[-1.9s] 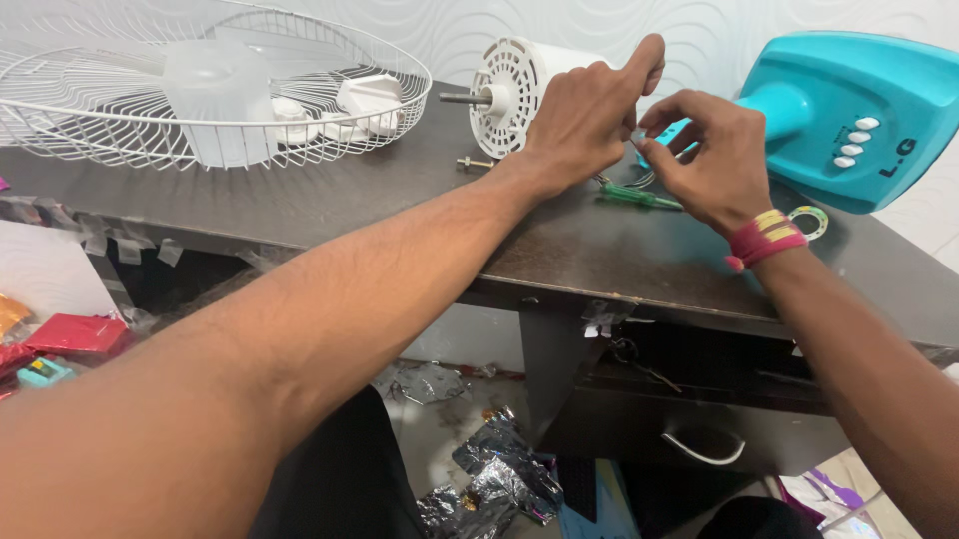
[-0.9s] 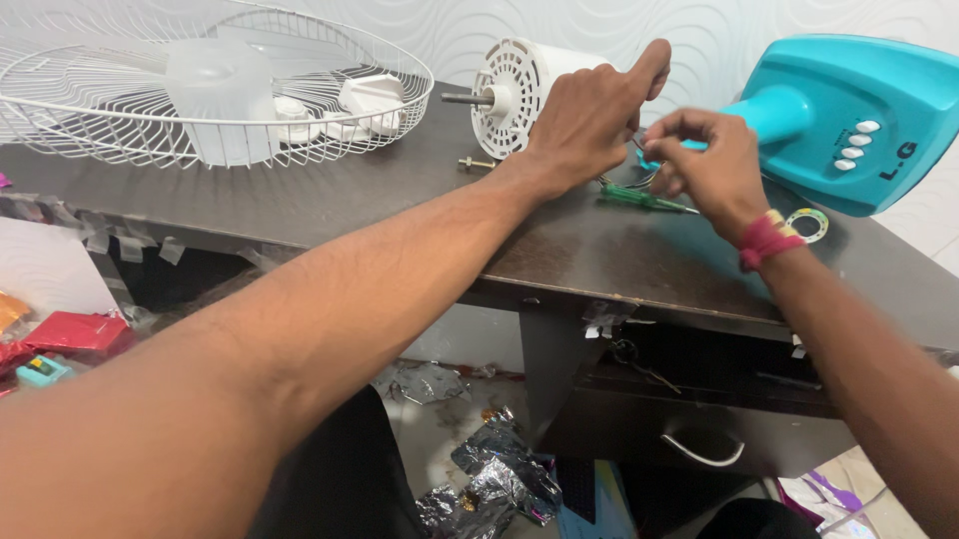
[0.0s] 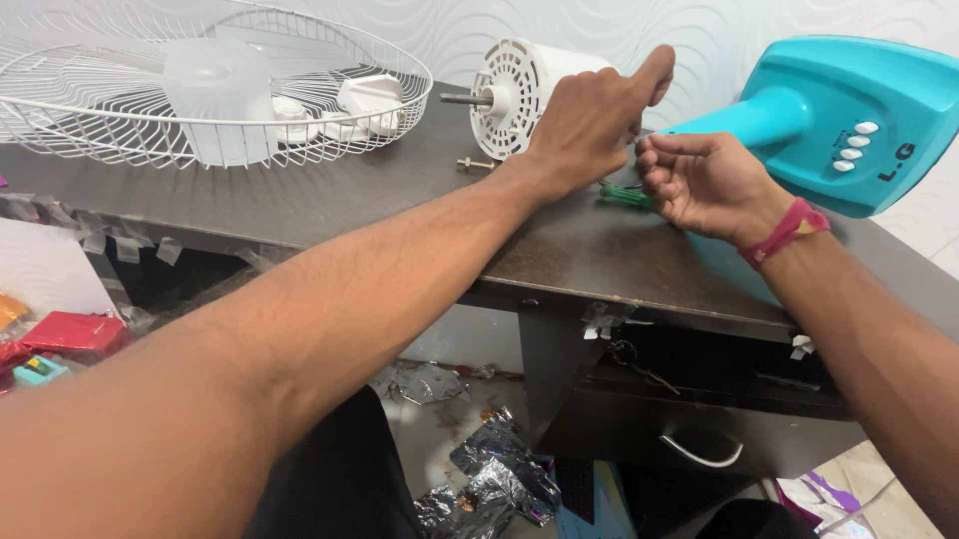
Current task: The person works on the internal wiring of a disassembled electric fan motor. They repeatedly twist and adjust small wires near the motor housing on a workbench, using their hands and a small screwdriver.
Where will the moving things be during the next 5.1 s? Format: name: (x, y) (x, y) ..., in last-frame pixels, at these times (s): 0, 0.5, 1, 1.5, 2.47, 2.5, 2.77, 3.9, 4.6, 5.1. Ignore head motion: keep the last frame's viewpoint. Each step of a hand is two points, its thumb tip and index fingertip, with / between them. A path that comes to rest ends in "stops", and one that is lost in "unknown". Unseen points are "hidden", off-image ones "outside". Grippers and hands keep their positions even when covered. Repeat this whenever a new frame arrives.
thin fan wires: (635, 153) (642, 167) (635, 158) (635, 159) (633, 157) (633, 157) (641, 162) (607, 164) (636, 153) (630, 158)
left hand: (628, 124)/(652, 81) (630, 123)/(648, 79) (632, 125)/(649, 82) (621, 123)/(647, 85) (629, 132)/(652, 86) (628, 132)/(652, 85) (613, 127)/(628, 108) (590, 170)/(594, 156) (586, 170)/(595, 160) (602, 176)/(593, 161)
right hand: (656, 136)/(650, 145) (643, 138)/(656, 128) (653, 133)/(640, 147) (662, 136)/(650, 162) (655, 140)/(646, 154) (657, 140)/(648, 154) (670, 131)/(650, 154) (613, 174)/(610, 169) (662, 130)/(656, 134) (650, 142)/(647, 149)

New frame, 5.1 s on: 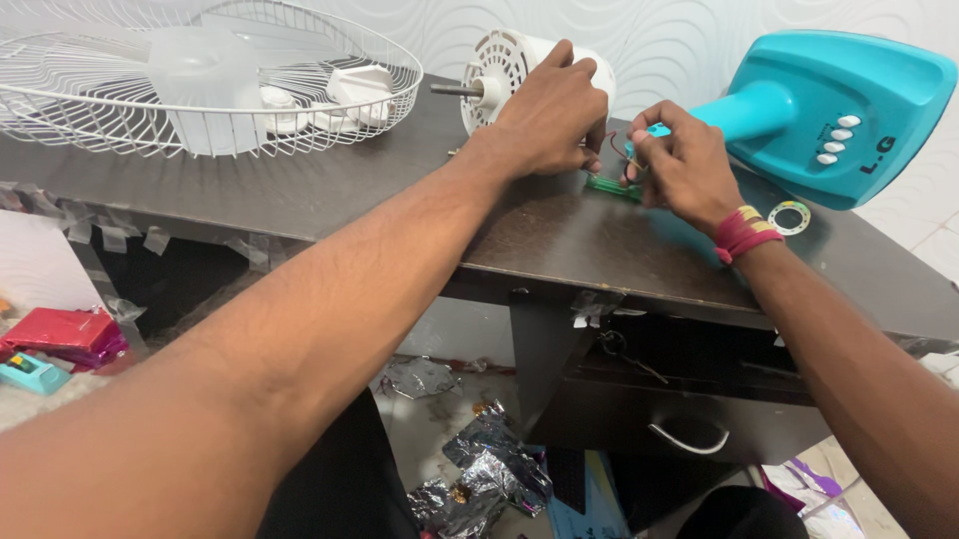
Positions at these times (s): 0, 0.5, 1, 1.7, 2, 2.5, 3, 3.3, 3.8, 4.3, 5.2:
thin fan wires: (617, 150) (616, 152) (616, 144) (624, 136) (623, 141) (621, 143) (623, 150) (637, 160) (634, 160) (627, 162) (617, 157)
left hand: (590, 168)/(581, 153) (578, 157)/(580, 157) (595, 136)/(591, 132) (617, 105)/(610, 94) (616, 107)/(610, 92) (615, 109)/(612, 104) (617, 112)/(620, 107) (605, 153)/(624, 109) (620, 120)/(620, 106) (617, 102)/(611, 84) (617, 104)/(611, 103)
right hand: (637, 134)/(634, 141) (640, 146)/(636, 136) (625, 142)/(630, 140) (641, 124)/(639, 124) (637, 131)/(647, 109) (651, 104)/(654, 104) (665, 98)/(665, 98) (661, 102)/(653, 102) (646, 115)/(664, 99) (653, 137)/(648, 115) (634, 131)/(628, 126)

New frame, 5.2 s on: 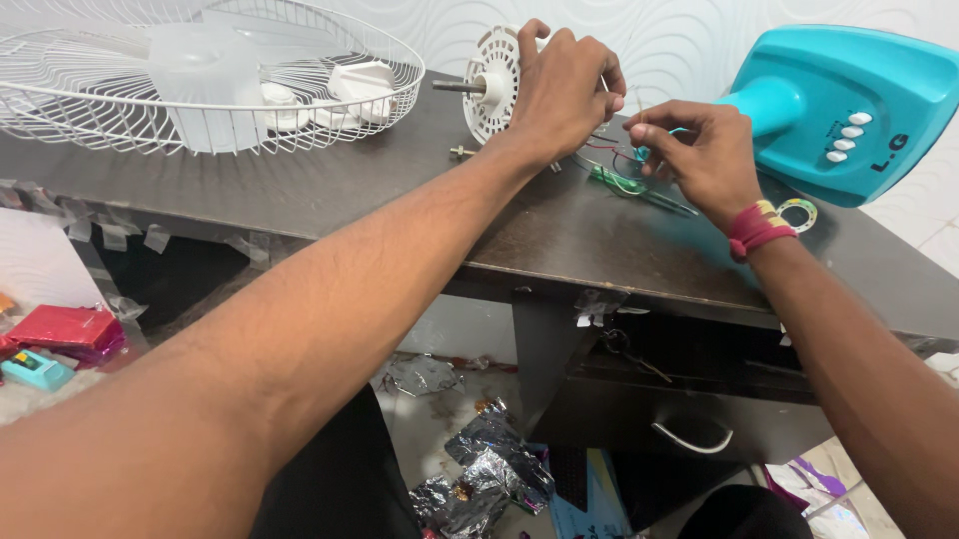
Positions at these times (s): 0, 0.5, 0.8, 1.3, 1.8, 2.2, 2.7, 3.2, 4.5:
left hand: (619, 101)/(613, 99) (623, 106)/(619, 106) (625, 105)/(618, 108) (617, 119)/(618, 118) (622, 120)/(616, 121) (634, 114)/(624, 105) (632, 111)/(626, 57) (629, 118)/(635, 58) (629, 125)/(638, 58)
right hand: (636, 128)/(630, 123) (632, 126)/(627, 124) (631, 127)/(624, 127) (646, 111)/(649, 100) (635, 121)/(644, 114) (641, 113)/(643, 114) (648, 116)/(662, 78) (636, 128)/(632, 108) (638, 131)/(686, 68)

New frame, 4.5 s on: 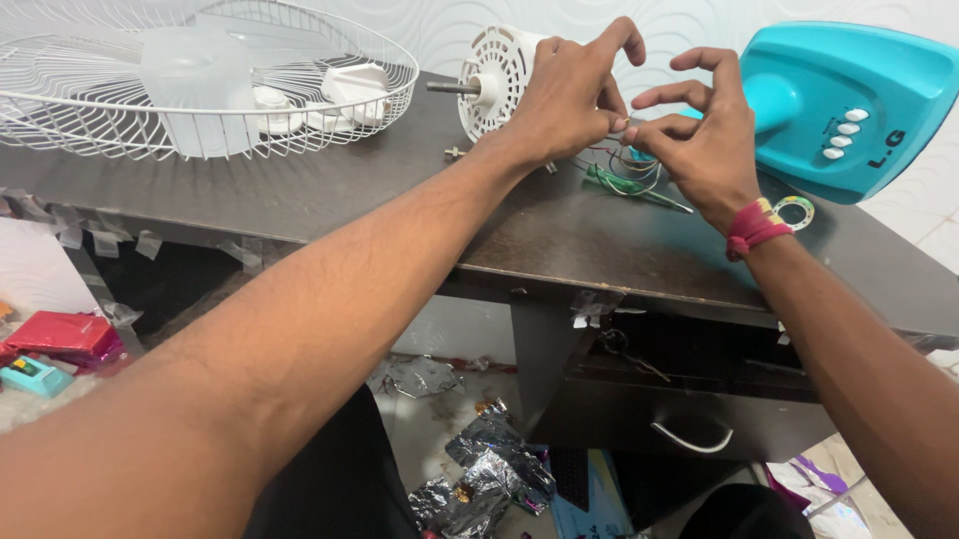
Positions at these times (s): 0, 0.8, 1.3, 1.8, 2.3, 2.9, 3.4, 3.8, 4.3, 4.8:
left hand: (624, 125)/(633, 58) (647, 130)/(646, 49) (620, 128)/(649, 59) (649, 151)/(649, 59) (619, 126)/(638, 69) (627, 129)/(635, 58) (621, 127)/(637, 56) (634, 124)/(647, 60) (619, 130)/(653, 83) (630, 131)/(638, 67)
right hand: (634, 131)/(681, 67) (647, 120)/(679, 76) (644, 117)/(670, 78) (645, 125)/(663, 98) (637, 122)/(636, 114) (625, 137)/(632, 117) (626, 130)/(634, 117) (636, 129)/(640, 138) (642, 133)/(639, 154) (626, 136)/(637, 121)

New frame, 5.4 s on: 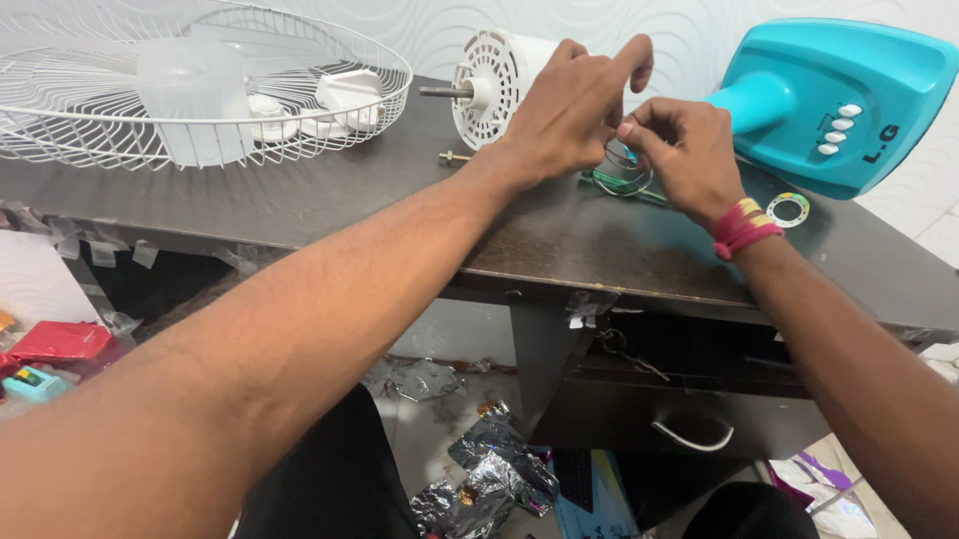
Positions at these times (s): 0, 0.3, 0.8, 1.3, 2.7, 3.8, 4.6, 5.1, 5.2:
left hand: (614, 125)/(637, 79) (615, 124)/(639, 85) (637, 124)/(622, 70) (627, 117)/(621, 61) (630, 123)/(617, 69) (615, 122)/(624, 71) (614, 119)/(639, 85) (615, 123)/(635, 88) (617, 124)/(620, 104)
right hand: (627, 130)/(629, 142) (633, 133)/(628, 146) (643, 119)/(645, 98) (623, 120)/(631, 106) (622, 125)/(633, 114) (635, 129)/(640, 105) (630, 126)/(622, 145) (637, 125)/(634, 143) (641, 121)/(636, 141)

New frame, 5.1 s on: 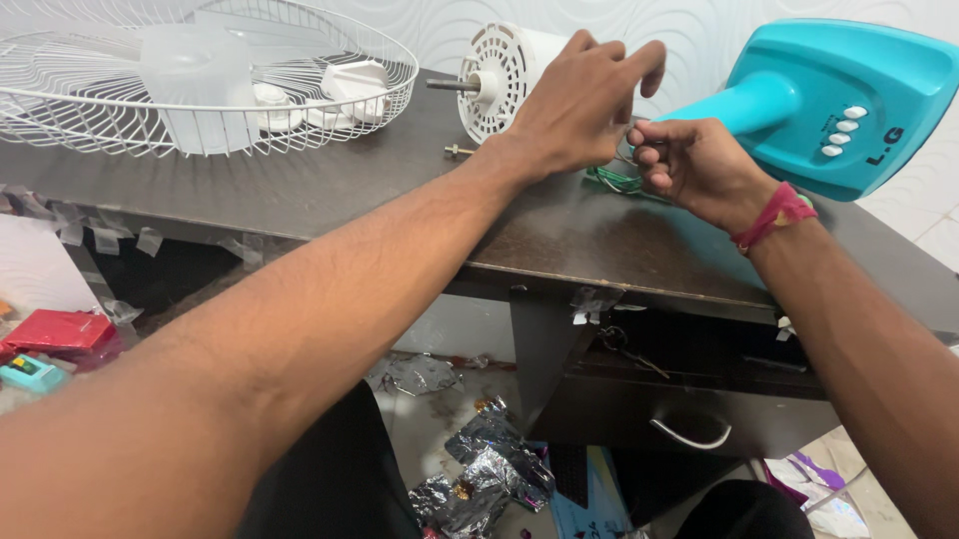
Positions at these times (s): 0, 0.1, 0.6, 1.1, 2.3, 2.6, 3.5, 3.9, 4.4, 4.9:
left hand: (622, 122)/(643, 86) (624, 123)/(628, 102) (619, 122)/(613, 122) (614, 117)/(615, 123) (614, 128)/(611, 129) (614, 126)/(610, 125) (615, 121)/(604, 128) (605, 119)/(604, 125) (619, 131)/(610, 132) (613, 135)/(611, 133)
right hand: (643, 124)/(640, 142) (647, 120)/(642, 140) (643, 111)/(638, 123) (636, 119)/(642, 112) (645, 115)/(634, 146) (640, 131)/(643, 107) (630, 121)/(645, 113) (628, 120)/(640, 114) (633, 133)/(627, 147) (642, 129)/(644, 143)

